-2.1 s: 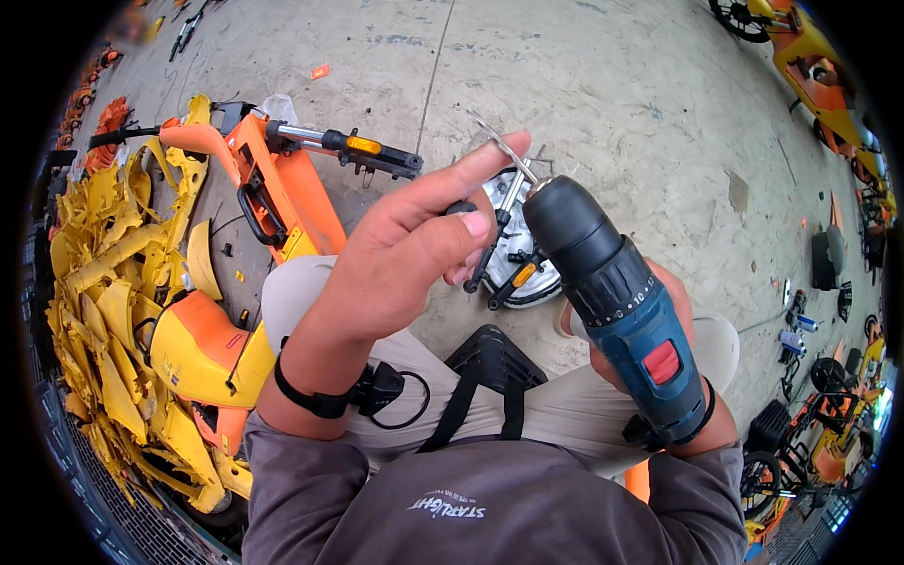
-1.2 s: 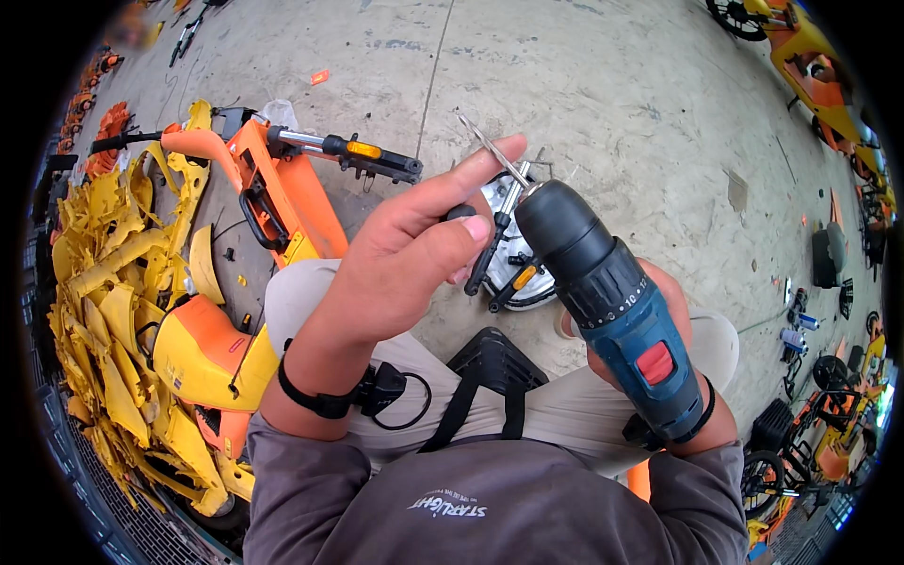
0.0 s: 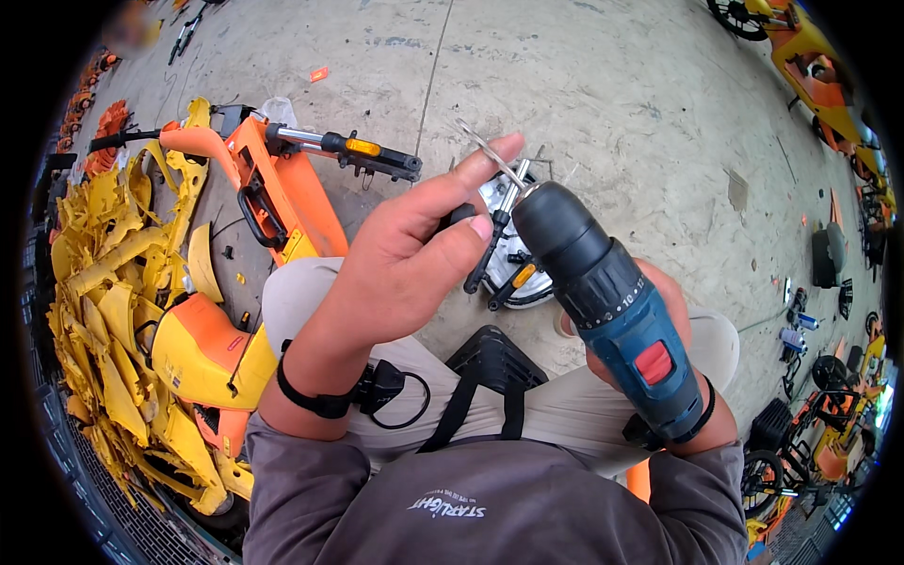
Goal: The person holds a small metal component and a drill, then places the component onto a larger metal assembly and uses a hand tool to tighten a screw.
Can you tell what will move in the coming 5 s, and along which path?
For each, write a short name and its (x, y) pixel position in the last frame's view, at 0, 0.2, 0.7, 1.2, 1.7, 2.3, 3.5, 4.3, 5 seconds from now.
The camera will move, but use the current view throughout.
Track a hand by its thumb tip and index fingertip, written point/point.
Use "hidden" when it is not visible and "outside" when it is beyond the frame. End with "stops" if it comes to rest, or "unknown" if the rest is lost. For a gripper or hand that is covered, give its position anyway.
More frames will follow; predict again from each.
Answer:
right hand: (584, 326)/(591, 288) (585, 328)/(594, 288) (589, 316)/(591, 289) (589, 315)/(592, 288) (588, 311)/(593, 289) (588, 314)/(588, 283) (618, 297)/(593, 285) (608, 299)/(592, 275) (597, 303)/(590, 276)

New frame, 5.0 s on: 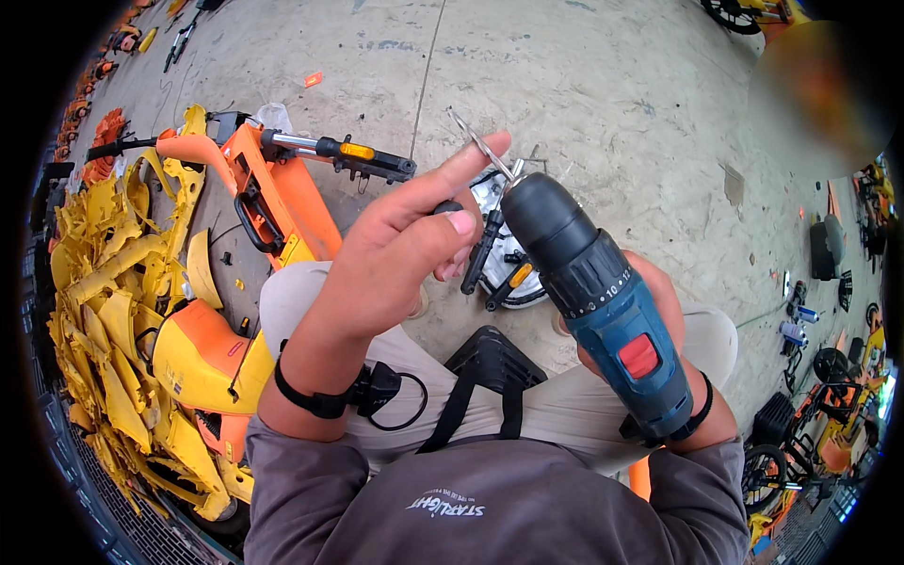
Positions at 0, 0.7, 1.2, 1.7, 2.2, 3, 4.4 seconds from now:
blue and black cordless drill: (600, 298) (599, 286) (614, 275) (657, 220) (585, 220) (517, 263) (536, 297)
small round black component: (448, 209) (452, 204) (449, 203) (453, 231) hidden hidden hidden
left hand: (465, 224)/(494, 145) (470, 221)/(491, 146) (466, 220)/(492, 144) (479, 237)/(507, 144) (521, 199)/(539, 194) (540, 324)/(554, 249) (509, 321)/(552, 238)
right hand: (590, 301)/(583, 273) (603, 287)/(589, 268) (601, 278)/(606, 245) (614, 241)/(616, 208) (560, 270)/(621, 180) (603, 252)/(605, 220) (587, 267)/(582, 253)

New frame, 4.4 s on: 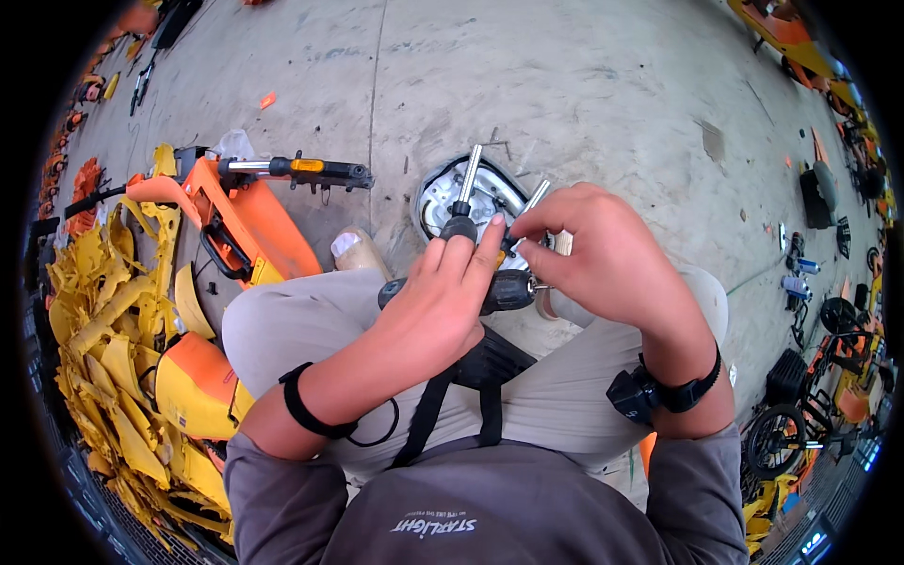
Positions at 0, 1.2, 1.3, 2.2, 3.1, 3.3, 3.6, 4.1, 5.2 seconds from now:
blue and black cordless drill: (487, 290) (488, 289) (488, 289) (456, 275) (653, 206) (735, 181) (727, 209) (586, 258) (600, 232)
small round black component: hidden hidden hidden hidden (362, 193) (359, 193) (384, 177) (369, 157) (363, 140)
left hand: (464, 318)/(493, 223) (462, 301)/(489, 223) (461, 307)/(489, 223) (439, 317)/(450, 210) (355, 208)/(386, 149) (359, 206)/(382, 155) (349, 174)/(412, 160) (346, 141)/(381, 135) (342, 142)/(363, 124)
right hand: (533, 249)/(527, 234) (525, 222)/(525, 215) (528, 222)/(528, 215) (648, 127)/(651, 139) (599, 266)/(592, 167) (722, 274)/(669, 143) (708, 298)/(665, 179) (550, 323)/(535, 289) (572, 279)/(553, 218)

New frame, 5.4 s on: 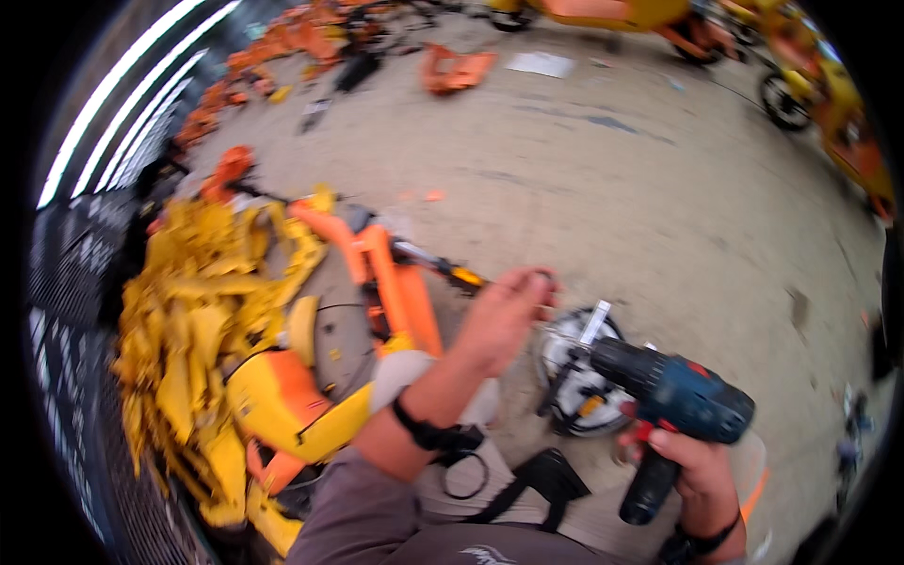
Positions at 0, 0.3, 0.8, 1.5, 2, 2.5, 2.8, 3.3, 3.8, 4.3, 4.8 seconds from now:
blue and black cordless drill: (678, 398) (682, 381) (692, 389) (688, 402) (692, 403) (687, 405) (664, 405) (663, 394) (663, 399) (690, 406) (686, 405)
small round black component: (549, 285) (554, 280) (564, 292) (544, 302) (549, 306) (535, 312) (527, 315) (525, 315) (533, 324) (558, 324) (560, 325)
left hand: (542, 279)/(556, 274) (544, 278)/(557, 273) (558, 291)/(569, 282) (539, 306)/(553, 284) (549, 311)/(558, 289) (542, 321)/(554, 305) (522, 322)/(525, 304) (526, 324)/(527, 306) (535, 332)/(535, 311) (551, 332)/(557, 308) (547, 328)/(549, 315)
right hand: (657, 436)/(655, 384) (667, 418)/(660, 372) (688, 422)/(669, 379) (662, 442)/(650, 396) (665, 441)/(654, 398) (652, 445)/(638, 416) (632, 444)/(621, 421) (632, 435)/(620, 412) (634, 441)/(622, 415) (660, 447)/(644, 417) (661, 453)/(642, 415)

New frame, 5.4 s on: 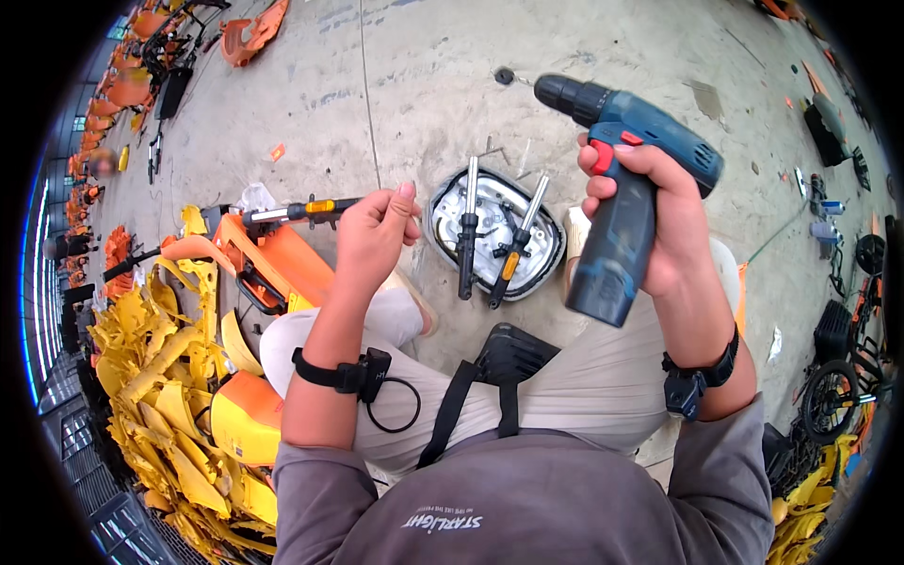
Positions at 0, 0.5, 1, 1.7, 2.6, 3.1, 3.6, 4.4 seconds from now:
blue and black cordless drill: (633, 148) (651, 142) (636, 136) (584, 128) (557, 210) (519, 236) (515, 239) (512, 250)
small round black component: (504, 76) (557, 74) (556, 67) (511, 83) (385, 124) (362, 218) (369, 221) (372, 233)
fork shock absorber with amber reflector: (518, 244) (518, 244) hidden hidden (342, 161) (356, 201) (359, 200) (367, 205)
left hand: (409, 202)/(414, 205) (449, 207)/(442, 206) (508, 270)/(502, 261) (510, 281)/(504, 276) (377, 224)/(368, 217) (394, 257)/(385, 246) (399, 258)/(392, 246) (404, 262)/(397, 253)
right hand: (625, 150)/(603, 147) (639, 139)/(625, 140) (618, 135)/(587, 136) (552, 134)/(542, 134) (526, 268)/(508, 235) (504, 297)/(490, 270) (505, 300)/(494, 280) (501, 309)/(493, 291)

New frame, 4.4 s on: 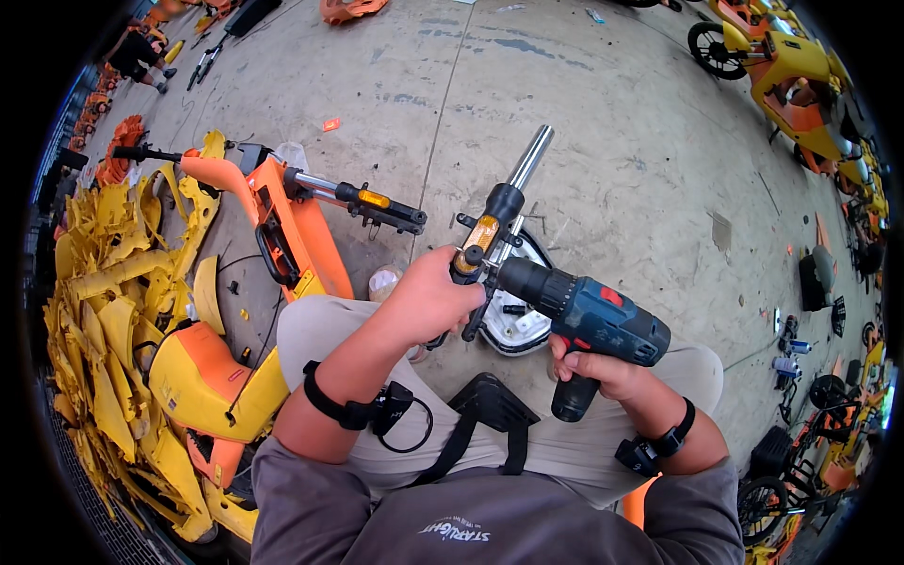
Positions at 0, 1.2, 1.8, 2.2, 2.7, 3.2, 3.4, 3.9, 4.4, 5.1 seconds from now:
blue and black cordless drill: (593, 318) (592, 318) (592, 318) (624, 299) (604, 314) (605, 308) (585, 321) (581, 325) (581, 310) (589, 303)
small round black component: (473, 254) (479, 256) (482, 258) (524, 224) (502, 245) (513, 232) (495, 245) (496, 249) (483, 239) (473, 233)
fork shock absorber with amber reflector: (490, 229) (496, 227) (498, 226) (481, 223) (460, 225) (467, 222) (456, 218) (454, 215) (438, 208) (431, 203)
left hand: (484, 291)/(473, 280) (491, 294)/(479, 282) (492, 292)/(484, 280) (483, 285)/(477, 269) (475, 266)/(474, 257) (490, 249)/(487, 259) (487, 240)/(483, 250) (486, 243)/(483, 244) (475, 231)/(463, 233) (465, 224)/(457, 226)
right hand: (569, 361)/(563, 345) (566, 361)/(559, 346) (565, 362)/(559, 345) (599, 348)/(580, 307) (579, 356)/(569, 326) (572, 343)/(564, 314) (560, 354)/(552, 325) (557, 361)/(546, 331) (559, 353)/(544, 311) (567, 350)/(552, 310)

